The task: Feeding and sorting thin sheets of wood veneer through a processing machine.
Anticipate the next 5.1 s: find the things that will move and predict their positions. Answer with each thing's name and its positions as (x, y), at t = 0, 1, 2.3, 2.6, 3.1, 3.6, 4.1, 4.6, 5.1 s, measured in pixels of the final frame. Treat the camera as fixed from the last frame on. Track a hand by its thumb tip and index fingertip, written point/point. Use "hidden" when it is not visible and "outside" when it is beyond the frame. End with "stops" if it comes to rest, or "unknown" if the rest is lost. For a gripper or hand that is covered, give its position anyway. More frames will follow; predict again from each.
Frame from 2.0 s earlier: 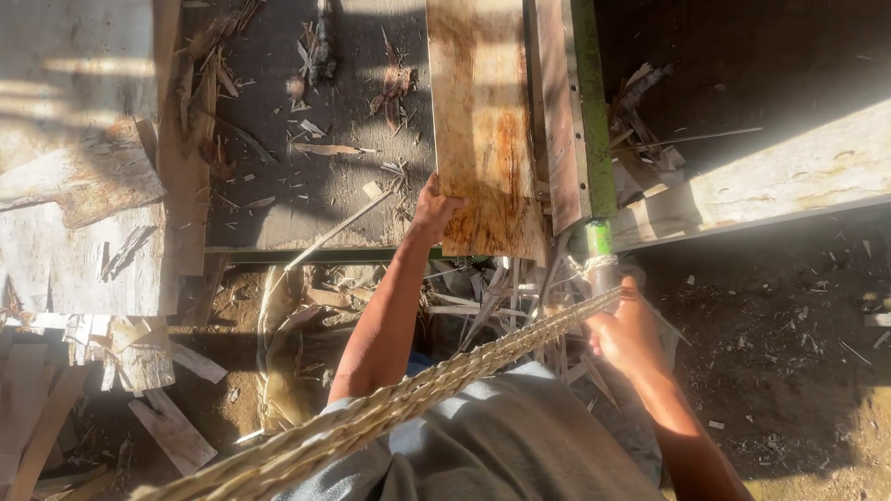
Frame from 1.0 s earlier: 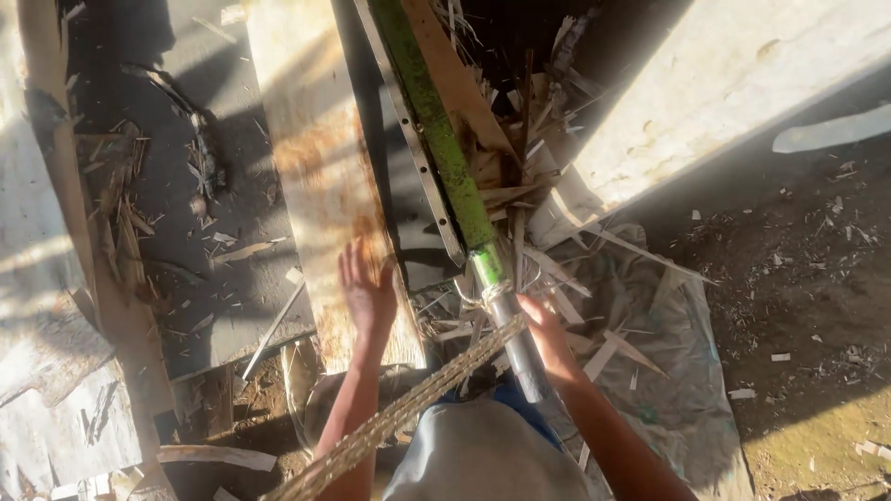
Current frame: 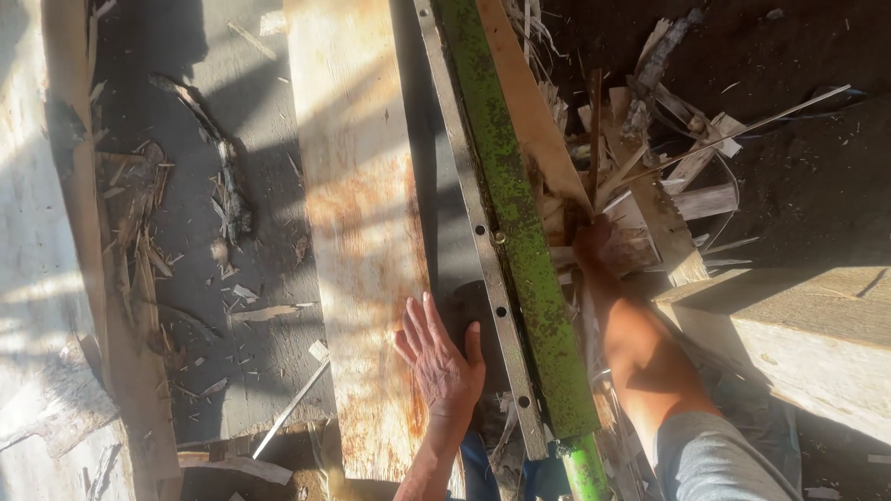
long rectangular veneer sheet with orange stain: (359, 209) (334, 193) (318, 313) (354, 310) (262, 264) (102, 322) outside outside (87, 418)
narrow veneer offcut strip: (532, 104) (507, 136) hidden hidden hidden hidden hidden hidden hidden
left hand: (475, 323)/(425, 296) (461, 325)/(410, 298) (328, 418)/(346, 408) (347, 388)/(372, 374) (348, 380)/(357, 360) (317, 420)/(326, 384) (297, 481)/(303, 455) (191, 477)/(251, 403) (131, 423)/(155, 406)
right hand: (583, 217)/(595, 219) (549, 207)/(560, 214) (505, 482)/(510, 379) (854, 498)/(845, 443) outside/(440, 495) (489, 463)/(497, 445) (431, 496)/(425, 479) outside (488, 405)/(494, 381)

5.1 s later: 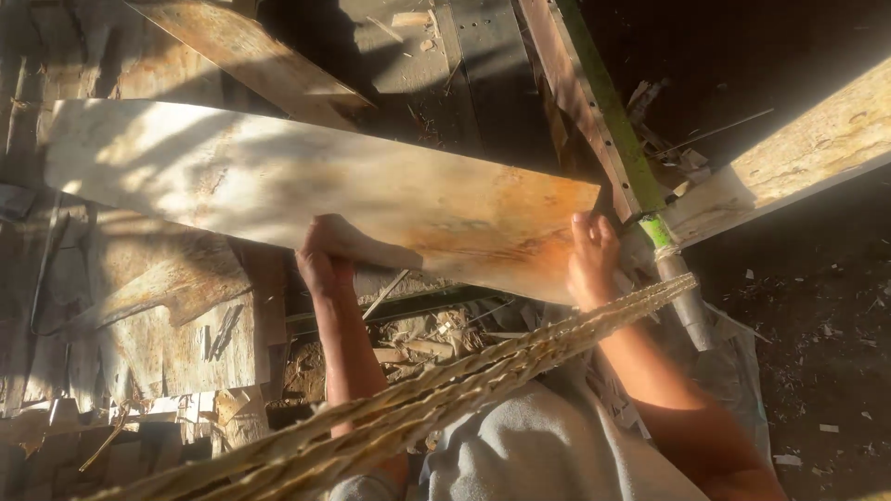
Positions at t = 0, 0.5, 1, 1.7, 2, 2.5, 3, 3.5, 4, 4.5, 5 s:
long rectangular veneer sheet with orange stain: (313, 188) (265, 247) (272, 219) (288, 217) (286, 222) (289, 232) (289, 234) (275, 281) (268, 294) (260, 299) (280, 346)
green cutter blade lever with pipe handle: (582, 90) (573, 89) (563, 97) (566, 110) (565, 103) (545, 121) (583, 113) (596, 135) stops
left hand: (312, 222)/(326, 219) (337, 229)/(338, 228) (358, 207)/(358, 210) (356, 211)/(363, 219) (359, 215)/(371, 218) (377, 228)/(382, 229) (369, 230)/(373, 228) (356, 295)/(371, 286) (350, 323)/(366, 315) (346, 330)/(353, 328) (381, 385)/(373, 374)
right hand: (582, 216)/(579, 219) (690, 302)/(659, 283) (625, 310)/(641, 289) (629, 313)/(645, 283) (649, 298)/(650, 306) (604, 328)/(618, 308) (639, 299)/(646, 301) (615, 316)/(607, 304) (609, 334)/(609, 324) (586, 313)/(582, 309) (546, 337)/(537, 333)

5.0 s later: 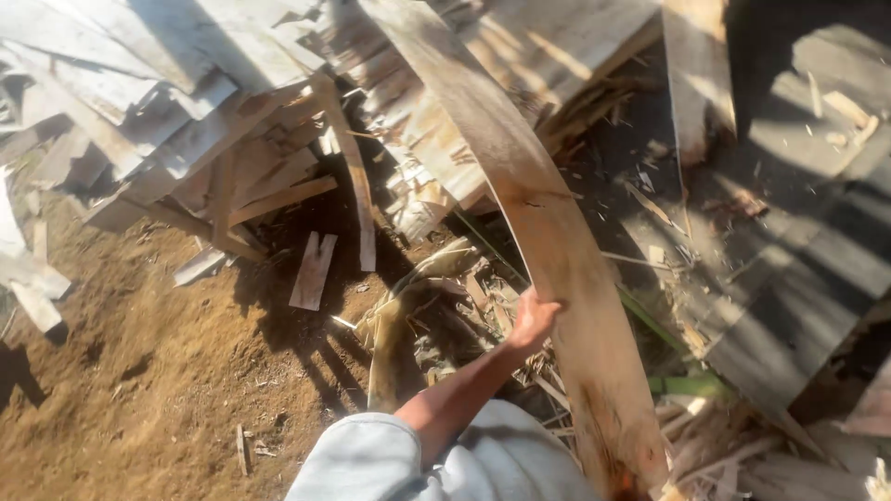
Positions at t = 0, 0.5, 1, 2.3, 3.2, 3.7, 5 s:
long rectangular veneer sheet with orange stain: (536, 209) (403, 81) (232, 28) hidden hidden hidden hidden
pointed veneer piece with dark ragged end: (696, 63) (696, 63) (696, 63) (643, 133) (747, 266) (797, 307) (830, 310)
left hand: (563, 304)/(566, 292) (415, 146)/(419, 139) (337, 224)/(331, 226) (550, 220)/(553, 222) (669, 314)/(662, 294) (721, 366)/(744, 345) (756, 364)/(763, 321)
right hand: (644, 443)/(640, 431) (567, 330)/(572, 310) (411, 232)/(412, 218) (581, 260)/(580, 268) (639, 448)/(636, 443) outside outside

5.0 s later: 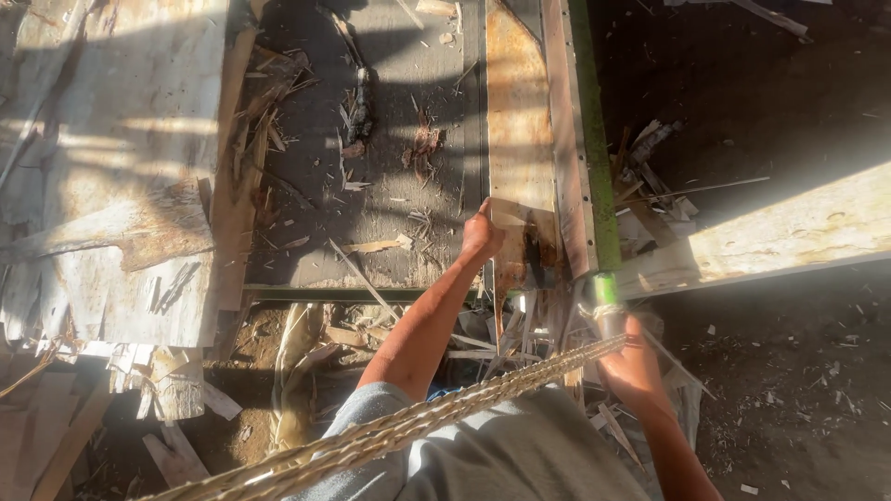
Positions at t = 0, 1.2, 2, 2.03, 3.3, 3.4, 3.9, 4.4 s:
green cutter blade lever with pipe handle: (578, 125) (569, 133) (576, 136) (577, 136) (597, 120) (588, 132) (561, 133) (559, 122)
pointed veneer piece with dark ragged end: (521, 139) (502, 138) (379, 163) (368, 157) (415, 193) (415, 192) (380, 186) (451, 211)
left hand: (506, 232)/(486, 197) (483, 212)/(477, 209) (415, 192)/(415, 190) (416, 191)/(415, 188) (438, 213)/(439, 210) (441, 215)/(440, 210) (427, 208)/(422, 202) (415, 292)/(371, 275)
right hand: (599, 342)/(611, 318) (583, 348)/(591, 340) (581, 343)/(594, 333) (581, 343)/(594, 332) (621, 334)/(637, 314) (600, 341)/(622, 317) (572, 346)/(585, 326) (578, 345)/(592, 336)

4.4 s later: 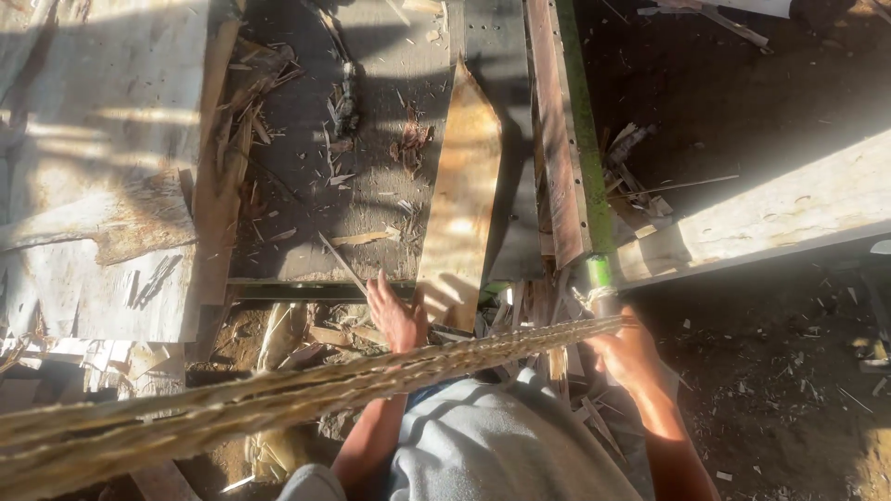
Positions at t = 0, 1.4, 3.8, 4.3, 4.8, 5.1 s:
green cutter blade lever with pipe handle: (565, 118) (585, 126) hidden (588, 131) stops
pointed veneer piece with dark ragged end: (462, 202) (440, 175) hidden hidden hidden hidden
cleaver-shaped veneer scrap with thin tail: (118, 223) (118, 223) (118, 223) (118, 223) (148, 277) (225, 365)
left hand: (422, 285)/(378, 268) (335, 157)/(332, 150) (14, 375)/(57, 348) (181, 248)/(203, 241) (171, 305)/(190, 305) (278, 419)/(283, 413)
right hand: (588, 333)/(601, 325) (603, 326)/(618, 318) unknown

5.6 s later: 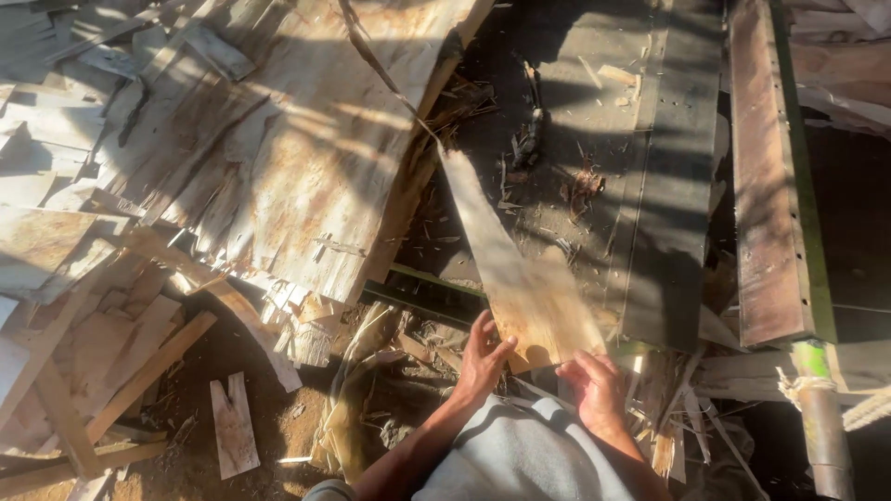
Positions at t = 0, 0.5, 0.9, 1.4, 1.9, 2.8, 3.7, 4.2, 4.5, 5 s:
green cutter blade lever with pipe handle: (774, 167) (774, 167) (774, 167) (774, 167) (766, 213) (818, 210) (817, 197) (801, 202) (773, 206) (805, 216)
cleaver-shaped veneer scrap with thin tail: (526, 289) (707, 403) (741, 386) (626, 328) (651, 299) (625, 227) (659, 283) (633, 233) (628, 235) (634, 251)
left hand: (512, 337)/(489, 310) (637, 400)/(649, 389) (676, 378)/(671, 362) (573, 294)/(566, 285) (609, 272)/(604, 259) (584, 206)/(574, 198) (627, 254)/(628, 246) (593, 214)/(587, 209) (594, 213)/(589, 207) (577, 256)/(573, 244)
right hand: (579, 353)/(579, 357) (635, 461)/(623, 467) (656, 424)/(639, 410) (656, 452)/(639, 441) (716, 447)/(704, 433) (797, 417)/(806, 390) (804, 401)/(819, 388) (790, 410)/(796, 384) (726, 413)/(740, 397) (768, 411)/(775, 413)

